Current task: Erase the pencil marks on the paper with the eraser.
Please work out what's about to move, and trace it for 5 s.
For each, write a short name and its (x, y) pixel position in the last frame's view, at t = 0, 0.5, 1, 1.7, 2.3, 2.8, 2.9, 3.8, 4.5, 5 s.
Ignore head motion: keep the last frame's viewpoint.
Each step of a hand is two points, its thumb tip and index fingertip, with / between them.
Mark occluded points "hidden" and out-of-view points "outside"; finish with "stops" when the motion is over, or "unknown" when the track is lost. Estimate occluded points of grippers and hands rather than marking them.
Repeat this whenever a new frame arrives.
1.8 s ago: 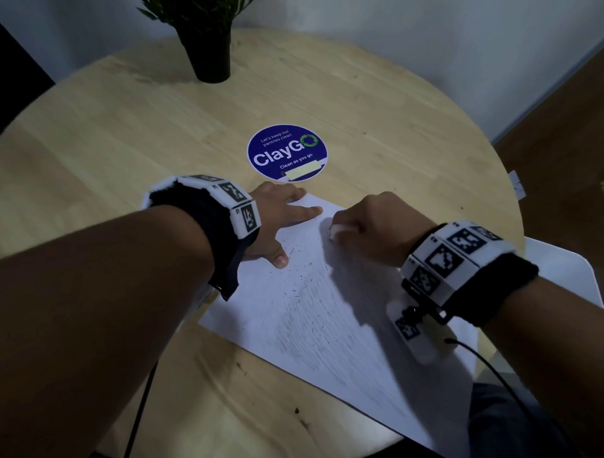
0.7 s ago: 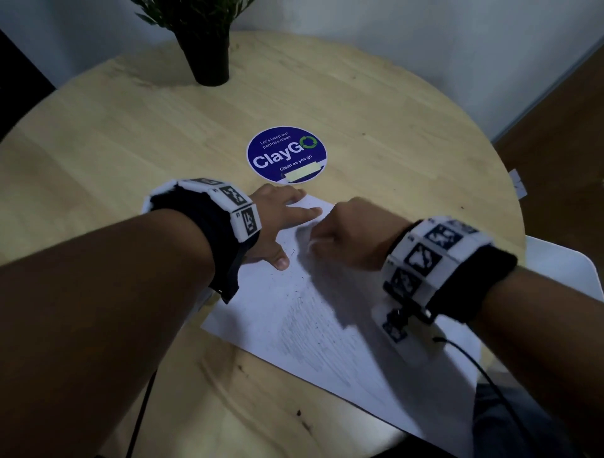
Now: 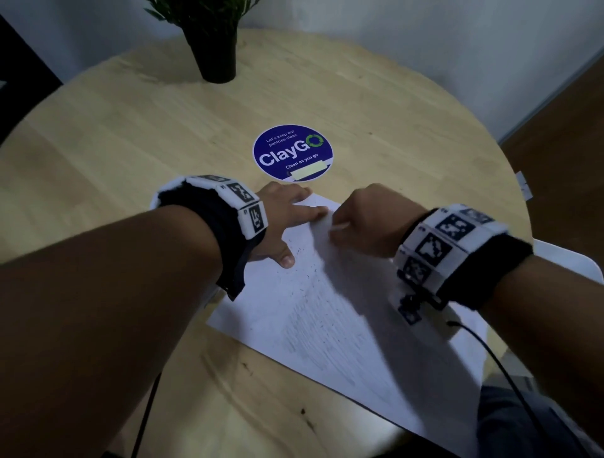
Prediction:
small white eraser: (336, 228) (314, 269) (335, 236) (320, 272) (346, 230) (343, 230) (347, 219) (330, 236) (340, 229) (332, 249)
left hand: (295, 257)/(325, 196) (294, 256)/(326, 197) (294, 257)/(326, 197) (294, 259)/(330, 204) (293, 272)/(310, 220) (269, 306)/(304, 222) (269, 305)/(304, 221) (264, 305)/(305, 216) (261, 305)/(311, 220) (263, 305)/(312, 220)
right hand: (330, 230)/(351, 237) (311, 265)/(322, 274) (331, 237)/(338, 245) (318, 275)/(317, 282) (355, 216)/(351, 231) (347, 230)/(351, 237) (348, 217)/(357, 229) (336, 232)/(363, 234) (346, 228)/(372, 224) (336, 243)/(363, 242)

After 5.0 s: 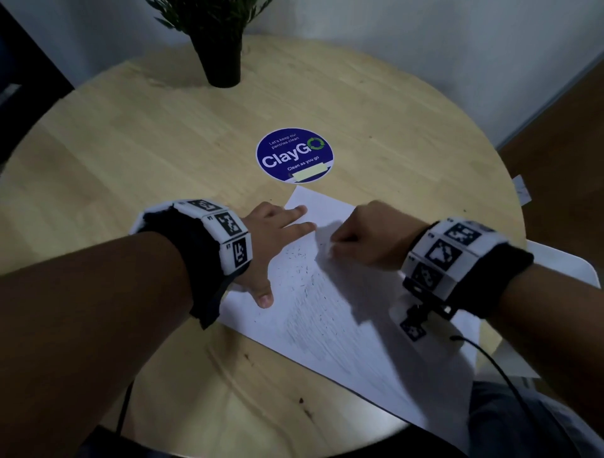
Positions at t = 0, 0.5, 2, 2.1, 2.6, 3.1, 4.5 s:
small white eraser: (331, 247) (315, 270) (311, 275) (323, 256) (308, 283) (325, 252) (299, 294)
right hand: (335, 242)/(361, 241) (320, 261)/(349, 259) (311, 266)/(344, 266) (323, 250)/(353, 253) (308, 275)/(342, 277) (321, 247)/(348, 258) (298, 285)/(333, 291)

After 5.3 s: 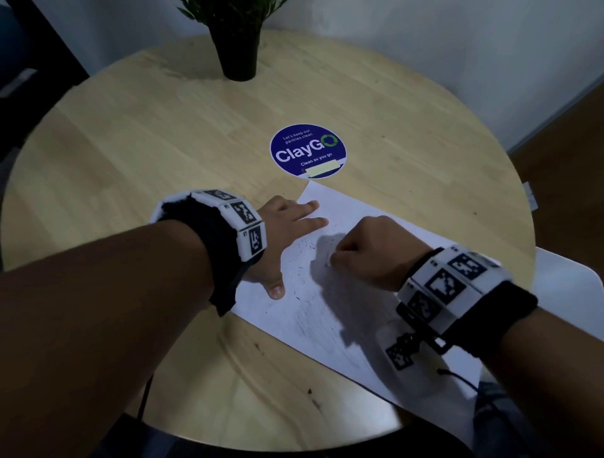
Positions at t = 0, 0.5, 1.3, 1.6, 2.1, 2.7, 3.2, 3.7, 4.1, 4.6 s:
small white eraser: (331, 258) hidden hidden hidden (318, 278) hidden hidden (297, 308) hidden hidden
left hand: (278, 290)/(325, 214) (279, 292)/(326, 215) (279, 292)/(326, 214) (278, 290)/(325, 214) (278, 290)/(325, 214) (280, 293)/(325, 214) (280, 292)/(325, 213) (247, 315)/(296, 243) stops
right hand: (329, 254)/(356, 267) (306, 278)/(339, 289) (304, 280)/(340, 288) (311, 275)/(341, 282) (318, 270)/(351, 274) (298, 292)/(327, 302) (295, 293)/(330, 305) (293, 298)/(331, 310) (283, 272)/(306, 278) (278, 310)/(306, 319)

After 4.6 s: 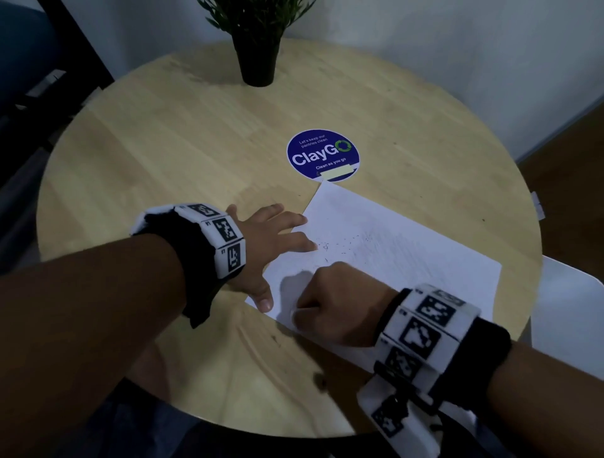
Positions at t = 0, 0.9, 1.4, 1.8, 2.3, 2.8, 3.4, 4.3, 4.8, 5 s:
small white eraser: hidden (319, 310) (337, 286) (350, 269) (364, 249) (378, 240) (367, 217) (355, 228) (353, 228) (348, 234)
left hand: (263, 308)/(311, 244) (263, 309)/(309, 244) (263, 309)/(311, 244) (267, 313)/(310, 244) (258, 314)/(310, 246) (310, 266)/(343, 211) (301, 259)/(340, 213) (300, 260)/(340, 213) (300, 260)/(346, 218) (300, 260)/(347, 216)
right hand: (295, 305)/(323, 314) (319, 300)/(351, 309) (320, 315)/(358, 321) (316, 288)/(348, 294) (364, 242)/(390, 262) (379, 239)/(373, 235) (369, 214)/(360, 209) (357, 222)/(350, 219) (356, 223)/(349, 220) (352, 229)/(344, 226)

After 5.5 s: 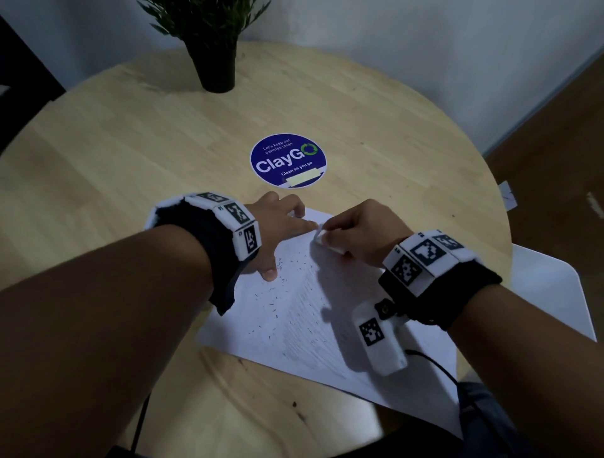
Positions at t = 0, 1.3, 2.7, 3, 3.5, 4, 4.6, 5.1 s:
small white eraser: (323, 237) (326, 240) (318, 253) (318, 251) (308, 259) (321, 251) (316, 260) (328, 243)
right hand: (325, 232)/(317, 232) (326, 237)/(319, 236) (319, 246)/(311, 244) (318, 245)/(311, 241) (312, 252)/(303, 252) (321, 245)/(314, 248) (316, 253)/(308, 253) (325, 242)/(317, 239)

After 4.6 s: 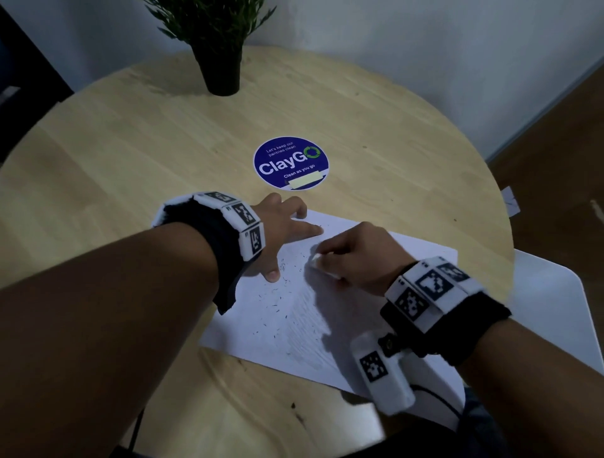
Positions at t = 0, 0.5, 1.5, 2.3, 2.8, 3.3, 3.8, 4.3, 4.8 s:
small white eraser: (317, 262) (329, 246) (312, 274) (311, 277) (330, 249) (321, 261) (316, 279) (328, 267) (332, 263)
left hand: (276, 272)/(321, 223) (275, 272)/(321, 223) (274, 271)/(321, 224) (277, 271)/(321, 222) (277, 271)/(321, 222) (279, 299)/(308, 244) (273, 303)/(307, 246) (276, 302)/(310, 243) (278, 298)/(312, 242)
right hand: (317, 255)/(310, 255) (326, 244)/(318, 241) (313, 266)/(307, 267) (313, 272)/(305, 275) (327, 246)/(322, 246) (319, 257)/(319, 259) (319, 273)/(313, 276) (328, 264)/(321, 266) (330, 260)/(327, 263)

